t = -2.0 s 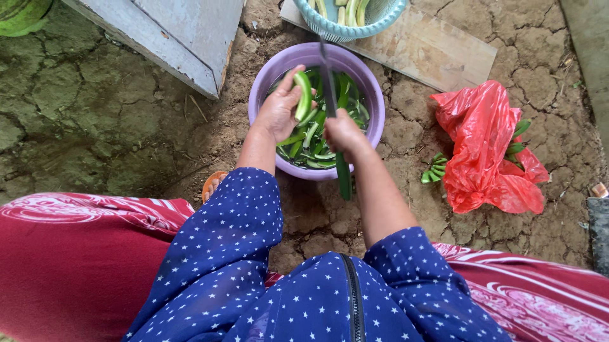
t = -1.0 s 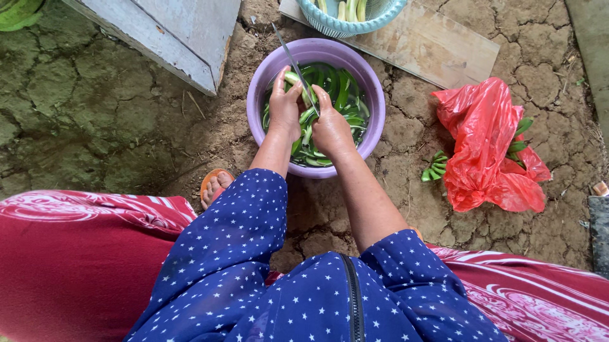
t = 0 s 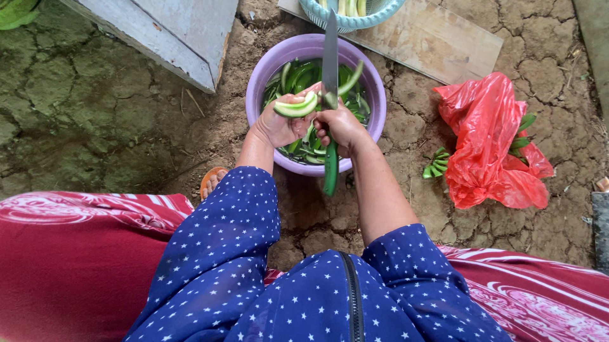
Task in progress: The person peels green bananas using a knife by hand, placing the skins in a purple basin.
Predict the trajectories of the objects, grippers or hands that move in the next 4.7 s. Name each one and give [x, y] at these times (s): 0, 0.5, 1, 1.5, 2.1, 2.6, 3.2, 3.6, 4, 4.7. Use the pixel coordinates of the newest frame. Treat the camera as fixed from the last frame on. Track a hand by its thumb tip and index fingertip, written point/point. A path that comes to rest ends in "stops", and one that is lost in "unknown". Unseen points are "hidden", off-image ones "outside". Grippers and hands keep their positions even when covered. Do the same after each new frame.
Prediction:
green-handled knife: [330, 100] [292, 116] [306, 109] [329, 99] [300, 116] [321, 103] [312, 109] [303, 115] [304, 115] [308, 113]
small green banana: [297, 108] [280, 86] [301, 93] [306, 110] [291, 89] [314, 100] [292, 93] [292, 93] [295, 94] [302, 99]
left hand: [300, 96]/[321, 84] [277, 79]/[270, 63] [298, 89]/[302, 74] [310, 99]/[322, 84] [281, 80]/[295, 68] [307, 98]/[315, 86] [280, 80]/[290, 80] [280, 84]/[291, 84] [281, 82]/[293, 85] [299, 88]/[304, 89]
right hand: [319, 118]/[319, 106] [302, 131]/[291, 92] [318, 122]/[310, 87] [324, 119]/[333, 92] [308, 127]/[298, 91] [334, 113]/[325, 82] [321, 123]/[318, 87] [309, 117]/[297, 85] [313, 122]/[301, 87] [316, 123]/[310, 94]

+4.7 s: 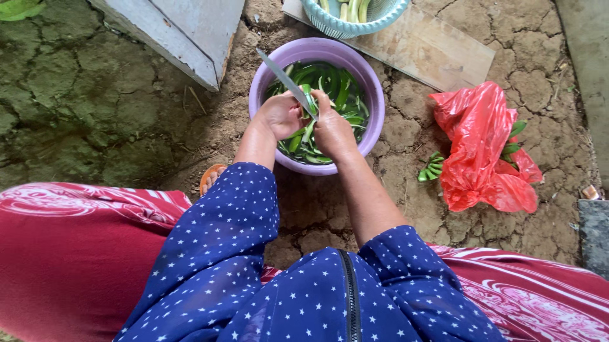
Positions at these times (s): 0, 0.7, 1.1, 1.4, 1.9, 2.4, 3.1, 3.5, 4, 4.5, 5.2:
green-handled knife: [311, 112] [330, 116] [298, 117] [295, 119] [310, 115] [335, 110] [296, 122] [306, 114] [317, 113] [329, 105] [329, 104]
small green banana: [305, 98] [306, 104] [283, 97] [285, 95] [310, 104] [305, 106] [286, 92] [301, 92] [304, 96] [322, 103] [322, 101]
left hand: [302, 87]/[307, 88] [299, 98]/[314, 87] [274, 89]/[287, 88] [278, 90]/[293, 90] [302, 99]/[311, 98] [300, 99]/[311, 90] [279, 85]/[289, 79] [298, 85]/[307, 83] [300, 91]/[307, 82] [315, 97]/[322, 90] [317, 93]/[325, 86]
right hand: [319, 122]/[313, 93] [320, 124]/[313, 114] [303, 128]/[296, 99] [304, 132]/[292, 97] [323, 129]/[326, 98] [329, 122]/[337, 103] [307, 132]/[292, 96] [318, 127]/[314, 86] [321, 121]/[328, 87] [334, 111]/[329, 90] [335, 114]/[333, 88]

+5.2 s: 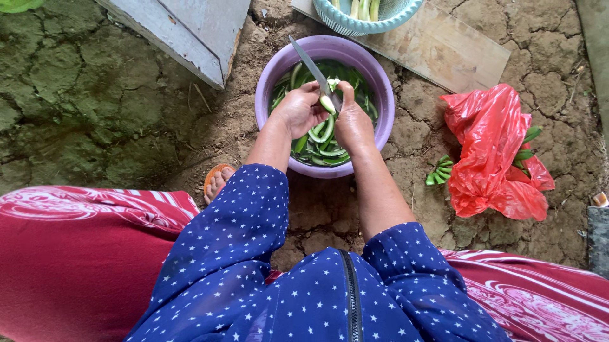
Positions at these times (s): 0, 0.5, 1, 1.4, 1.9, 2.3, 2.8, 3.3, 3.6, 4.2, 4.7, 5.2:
green-handled knife: [335, 103] [346, 102] [345, 98] [312, 115] [314, 111] [320, 102] [319, 108] [329, 98] [344, 109] [356, 106] [378, 109] [341, 140]
small green banana: [327, 100] [322, 96] [314, 92] [304, 93] [314, 97] [319, 97] [316, 96] [319, 114] [309, 111] [307, 117] hidden hidden
left hand: [323, 91]/[331, 84] [323, 96]/[330, 84] [305, 83]/[314, 82] [295, 79]/[303, 85] [310, 82]/[309, 85] [313, 94]/[314, 85] [319, 77]/[320, 83] [325, 106]/[333, 90] [304, 105]/[314, 85] [308, 104]/[322, 101] outside [311, 149]/[317, 139]
right hand: [340, 113]/[339, 86] [336, 119]/[339, 82] [340, 105]/[339, 87] [320, 124]/[314, 89] [323, 121]/[318, 86] [327, 106]/[320, 95] [331, 118]/[326, 88] [339, 119]/[331, 91] [333, 113]/[326, 112] [344, 110]/[341, 116] [365, 109]/[359, 119] [332, 140]/[330, 144]

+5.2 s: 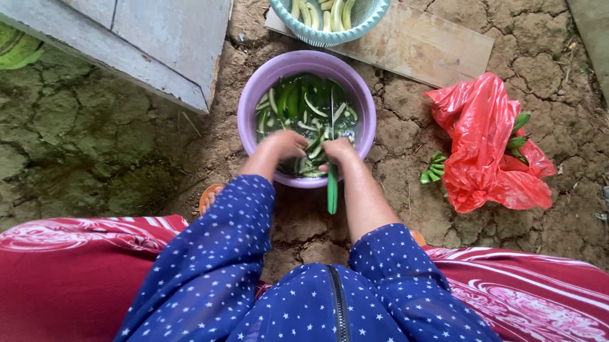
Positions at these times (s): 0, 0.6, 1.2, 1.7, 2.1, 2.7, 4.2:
green-handled knife: [332, 144] [328, 144] [342, 140] [333, 102] [328, 114] [327, 114] [303, 114]
left hand: [303, 157]/[309, 146] [294, 96]/[291, 88] [312, 105]/[304, 89] [304, 93]/[287, 88] [301, 87]/[282, 87] [296, 84]/[286, 88] [294, 70]/[310, 66]
right hand: [323, 145]/[322, 150] [316, 131]/[324, 146] [331, 138]/[336, 144] [332, 123]/[335, 88] [326, 126]/[329, 85] [323, 123]/[326, 91] [312, 124]/[308, 86]

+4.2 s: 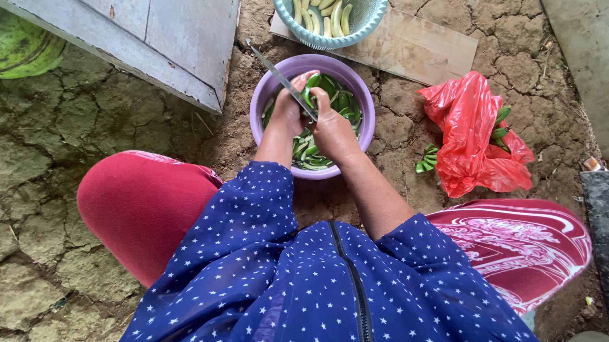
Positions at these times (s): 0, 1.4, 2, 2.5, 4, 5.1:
small green banana: [309, 91] [320, 107] [283, 84] [278, 79] [289, 90] [296, 82]
left hand: [302, 76]/[316, 72] [314, 105]/[323, 105] [271, 73]/[269, 60] [265, 73]/[256, 58] [276, 76]/[290, 67] [284, 66]/[297, 58]
right hand: [319, 122]/[315, 88] [328, 122]/[330, 101] [315, 127]/[309, 99] [313, 129]/[297, 89] [323, 128]/[322, 119] [314, 124]/[303, 84]

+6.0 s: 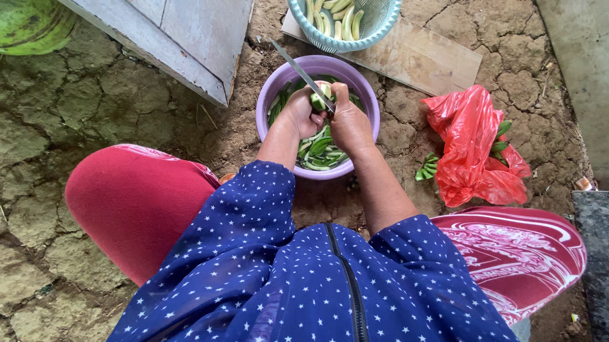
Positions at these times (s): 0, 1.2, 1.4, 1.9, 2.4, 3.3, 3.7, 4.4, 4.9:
green-handled knife: [329, 106] [334, 109] [318, 111] [320, 111] [330, 106] [341, 105] [325, 109] [342, 108] [304, 122]
small green banana: [321, 97] [304, 89] [301, 89] [307, 90] [325, 100] [320, 118] [309, 108] [307, 105] [293, 98]
left hand: [320, 84]/[327, 88] [299, 81]/[298, 79] [295, 84]/[298, 84] [300, 82]/[304, 82] [317, 85]/[323, 82] [323, 113]/[339, 86] [316, 109]/[314, 90] [307, 84]/[316, 96] [284, 85]/[296, 85]
right hand: [334, 111]/[331, 89] [335, 120]/[345, 105] [326, 124]/[332, 90] [332, 121]/[322, 83] [333, 115]/[330, 89] [335, 119]/[331, 110] [332, 124]/[329, 102] [339, 119]/[336, 105] [316, 128]/[298, 94]

